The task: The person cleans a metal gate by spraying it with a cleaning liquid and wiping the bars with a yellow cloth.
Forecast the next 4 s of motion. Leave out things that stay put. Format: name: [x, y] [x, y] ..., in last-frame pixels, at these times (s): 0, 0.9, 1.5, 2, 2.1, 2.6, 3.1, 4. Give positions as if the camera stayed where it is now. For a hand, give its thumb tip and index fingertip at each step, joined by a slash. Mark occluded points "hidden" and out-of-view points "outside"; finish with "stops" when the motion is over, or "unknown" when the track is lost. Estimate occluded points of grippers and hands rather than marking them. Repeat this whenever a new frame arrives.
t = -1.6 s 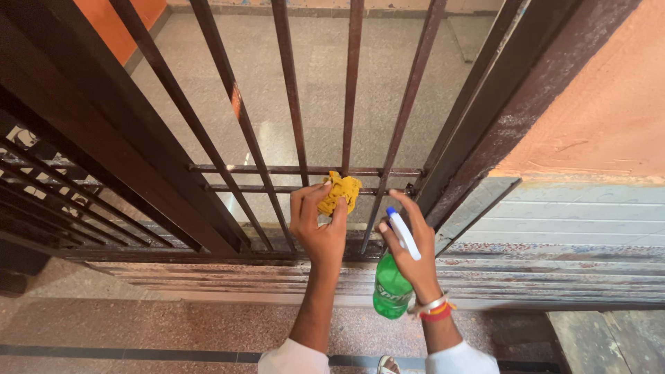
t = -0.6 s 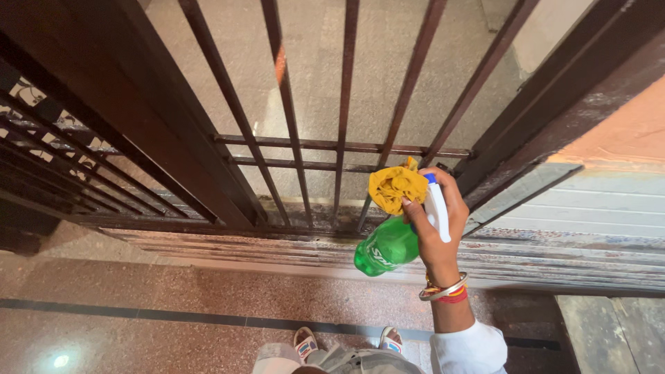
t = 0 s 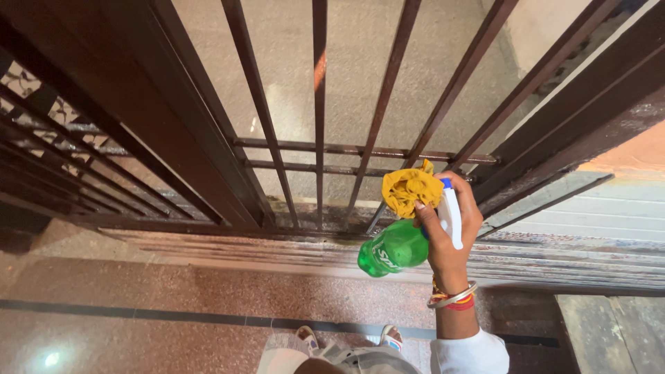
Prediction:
yellow cloth: [412, 190] [374, 205] [390, 212] [411, 228] [414, 228] [370, 177] [363, 187] [367, 159]
green spray bottle: [403, 241] [356, 256] [379, 266] [420, 272] [422, 272] [452, 247] [449, 251] [466, 253]
left hand: [379, 255]/[368, 216] [336, 254]/[372, 240] [387, 249]/[416, 225] [420, 261]/[432, 215] [418, 258]/[430, 211] [378, 181]/[365, 162] [371, 181]/[361, 169] [370, 153]/[362, 141]
right hand: [418, 202]/[434, 180] [378, 218]/[397, 198] [397, 227]/[414, 203] [416, 236]/[428, 211] [417, 237]/[427, 212] [448, 206]/[462, 190] stops

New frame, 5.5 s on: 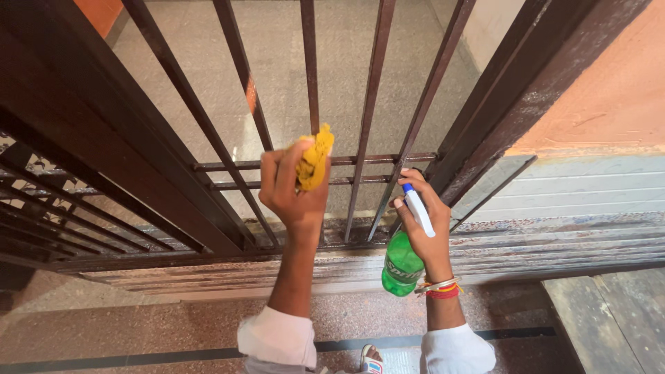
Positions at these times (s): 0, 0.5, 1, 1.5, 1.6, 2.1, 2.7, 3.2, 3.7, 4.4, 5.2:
yellow cloth: [315, 159] [319, 196] [313, 173] [324, 180] [328, 174] [327, 178] [333, 187] [332, 150] [328, 165] [317, 193] [309, 194]
left hand: [324, 155]/[305, 144] [324, 190]/[312, 181] [332, 174]/[315, 155] [323, 188]/[308, 169] [325, 187]/[313, 168] [324, 192]/[314, 170] [326, 196]/[318, 178] [326, 169]/[317, 157] [323, 171]/[316, 159] [310, 207]/[305, 194] [326, 205]/[320, 203]

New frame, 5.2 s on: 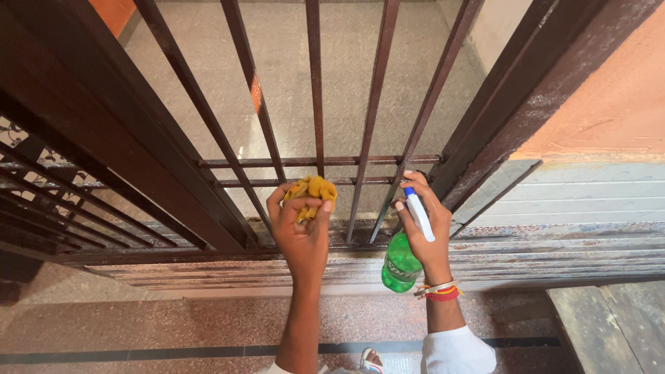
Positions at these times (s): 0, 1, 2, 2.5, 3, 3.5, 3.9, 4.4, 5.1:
yellow cloth: [311, 195] [326, 201] [327, 168] [329, 195] [334, 200] [332, 155] [333, 194] [301, 191] [322, 182]
left hand: [328, 206]/[322, 204] [319, 209]/[325, 198] [318, 179]/[319, 164] [314, 200]/[324, 190] [322, 206]/[328, 198] [327, 166]/[322, 155] [332, 198]/[325, 187] [313, 195]/[311, 176] [310, 203]/[316, 164]

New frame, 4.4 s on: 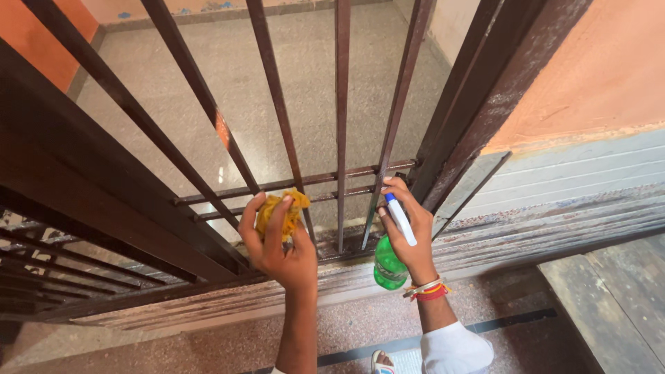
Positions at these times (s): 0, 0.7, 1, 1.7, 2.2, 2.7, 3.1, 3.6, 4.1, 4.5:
yellow cloth: [281, 214] [301, 201] [303, 207] [304, 215] [309, 206] [312, 216] [305, 184] [313, 198] [314, 221] [311, 179]
left hand: [294, 216]/[289, 198] [292, 224]/[292, 185] [304, 221]/[303, 199] [314, 235]/[294, 199] [307, 215]/[296, 205] [312, 227]/[302, 209] [309, 192]/[289, 175] [308, 195]/[299, 182] [316, 226]/[308, 213] [315, 180]/[303, 178]

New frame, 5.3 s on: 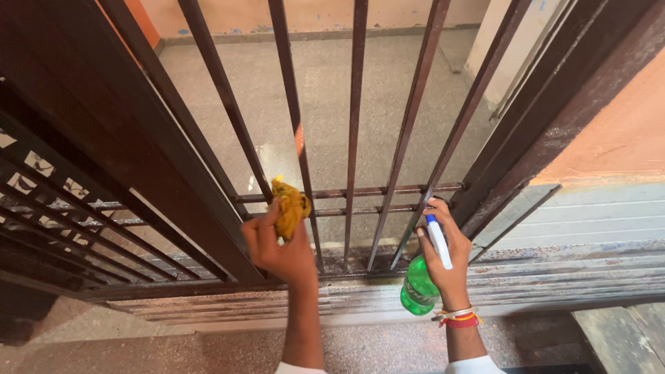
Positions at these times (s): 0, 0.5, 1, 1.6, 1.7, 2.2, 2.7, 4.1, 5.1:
yellow cloth: [290, 207] [291, 206] [300, 207] [290, 202] [288, 203] [287, 202] [292, 203] [292, 205] [277, 224]
green spray bottle: [422, 276] [419, 275] [414, 272] [410, 272] [410, 276] [361, 278] [358, 271] stops
left hand: [293, 209]/[279, 201] [294, 205]/[282, 201] [314, 220]/[293, 200] [302, 213]/[290, 204] [300, 213]/[288, 206] [292, 208]/[282, 205] [304, 210]/[290, 205] [296, 211]/[284, 205] [282, 226]/[269, 219]
right hand: [420, 231]/[427, 214] [418, 231]/[425, 214] [419, 228]/[426, 212] [411, 230]/[419, 213] [413, 232]/[420, 215] [367, 233]/[363, 215] [353, 224]/[356, 206] [362, 219]/[361, 210] [360, 218]/[359, 212]

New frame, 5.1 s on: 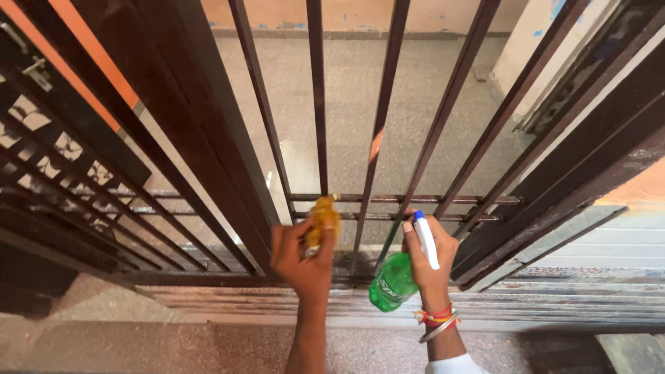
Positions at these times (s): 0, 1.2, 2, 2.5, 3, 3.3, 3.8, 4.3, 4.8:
yellow cloth: [322, 221] [298, 204] [308, 209] [305, 224] [298, 223] [307, 216] [311, 219] stops
left hand: [327, 224]/[315, 216] [307, 207]/[295, 201] [313, 211]/[302, 205] [314, 223]/[304, 220] [306, 222]/[297, 217] [313, 220]/[303, 215] [318, 220]/[309, 216] [316, 224]/[307, 224] [316, 228]/[313, 219]

